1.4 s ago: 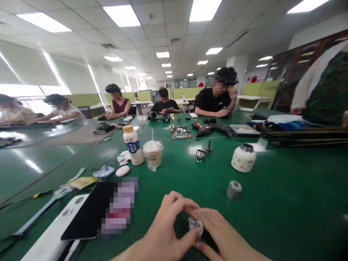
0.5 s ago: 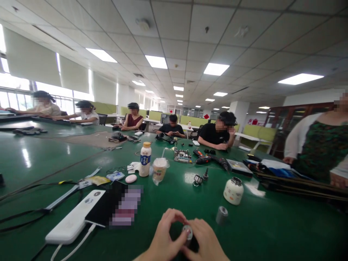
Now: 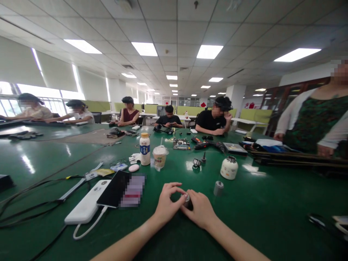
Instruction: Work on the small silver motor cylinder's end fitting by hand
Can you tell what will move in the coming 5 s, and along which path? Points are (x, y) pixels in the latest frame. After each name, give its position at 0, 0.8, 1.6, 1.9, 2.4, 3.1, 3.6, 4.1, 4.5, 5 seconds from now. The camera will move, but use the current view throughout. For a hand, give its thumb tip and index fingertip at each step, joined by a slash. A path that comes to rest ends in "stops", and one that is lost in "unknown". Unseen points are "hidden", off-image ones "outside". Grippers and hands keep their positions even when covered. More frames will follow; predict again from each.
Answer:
small silver motor cylinder: (186, 200) (185, 203) (185, 203) (186, 206) stops
left hand: (184, 196)/(185, 195) (179, 199)/(179, 196) (181, 193)/(184, 192) (182, 197)/(187, 197) (188, 197)/(191, 197) (188, 202)/(189, 192) (186, 200)/(184, 188) (178, 200)/(176, 188) (186, 197)/(183, 189) (186, 202)/(186, 193)
right hand: (182, 204)/(185, 201) (180, 210)/(186, 206) (180, 210)/(186, 207) (180, 210)/(185, 207) (181, 209)/(185, 206) (182, 213)/(186, 209) (181, 213)/(186, 211) (180, 213)/(186, 211) (181, 214)/(184, 208) (183, 213)/(183, 208)

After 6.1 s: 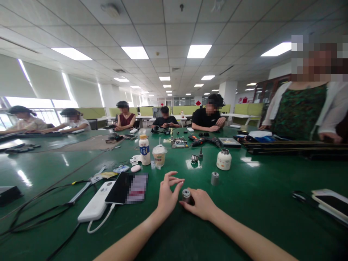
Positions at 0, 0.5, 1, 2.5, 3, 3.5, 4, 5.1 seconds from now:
left hand: (181, 183)/(182, 180) (177, 191)/(177, 185) (186, 191)/(182, 184) (193, 206)/(189, 196) (191, 204)/(188, 194) stops
right hand: (182, 202)/(187, 199) (182, 202)/(187, 199) (184, 201)/(186, 200) (192, 183)/(189, 185) (191, 190)/(186, 188) (190, 190)/(187, 190) (192, 188)/(192, 183) (191, 187)/(192, 188)

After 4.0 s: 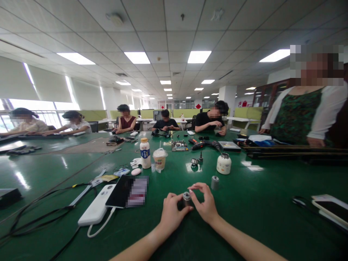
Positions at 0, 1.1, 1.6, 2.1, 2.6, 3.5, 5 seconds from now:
right hand: (192, 192)/(192, 187) (192, 191)/(192, 192) (190, 194)/(190, 195) (189, 193)/(186, 193) (190, 197)/(189, 192) (191, 193)/(193, 193) (188, 195)/(192, 191)

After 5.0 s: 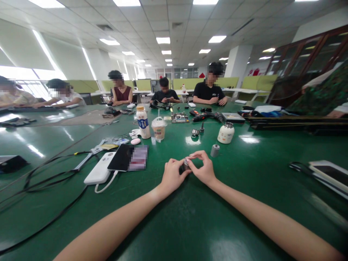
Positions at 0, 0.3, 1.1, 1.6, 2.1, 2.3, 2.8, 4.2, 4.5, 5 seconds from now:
right hand: (188, 161)/(192, 157) (193, 154)/(196, 155) (189, 160)/(189, 160) (188, 160)/(191, 158) (193, 155)/(195, 155) (191, 160)/(193, 159) (190, 156)/(192, 157) (191, 160)/(186, 160) (190, 161)/(185, 162) (190, 160)/(188, 158)

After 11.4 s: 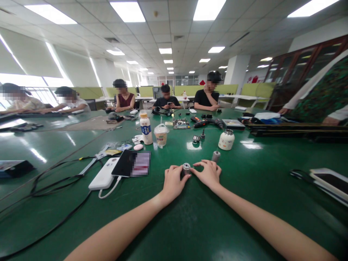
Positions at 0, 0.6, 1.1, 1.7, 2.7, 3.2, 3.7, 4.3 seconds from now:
right hand: (190, 168)/(194, 167) (190, 163)/(187, 162) (188, 164)/(187, 164) (187, 167)/(188, 166) (189, 164)/(185, 164) (194, 164)/(194, 161) (190, 164)/(189, 164) (189, 165)/(189, 164)

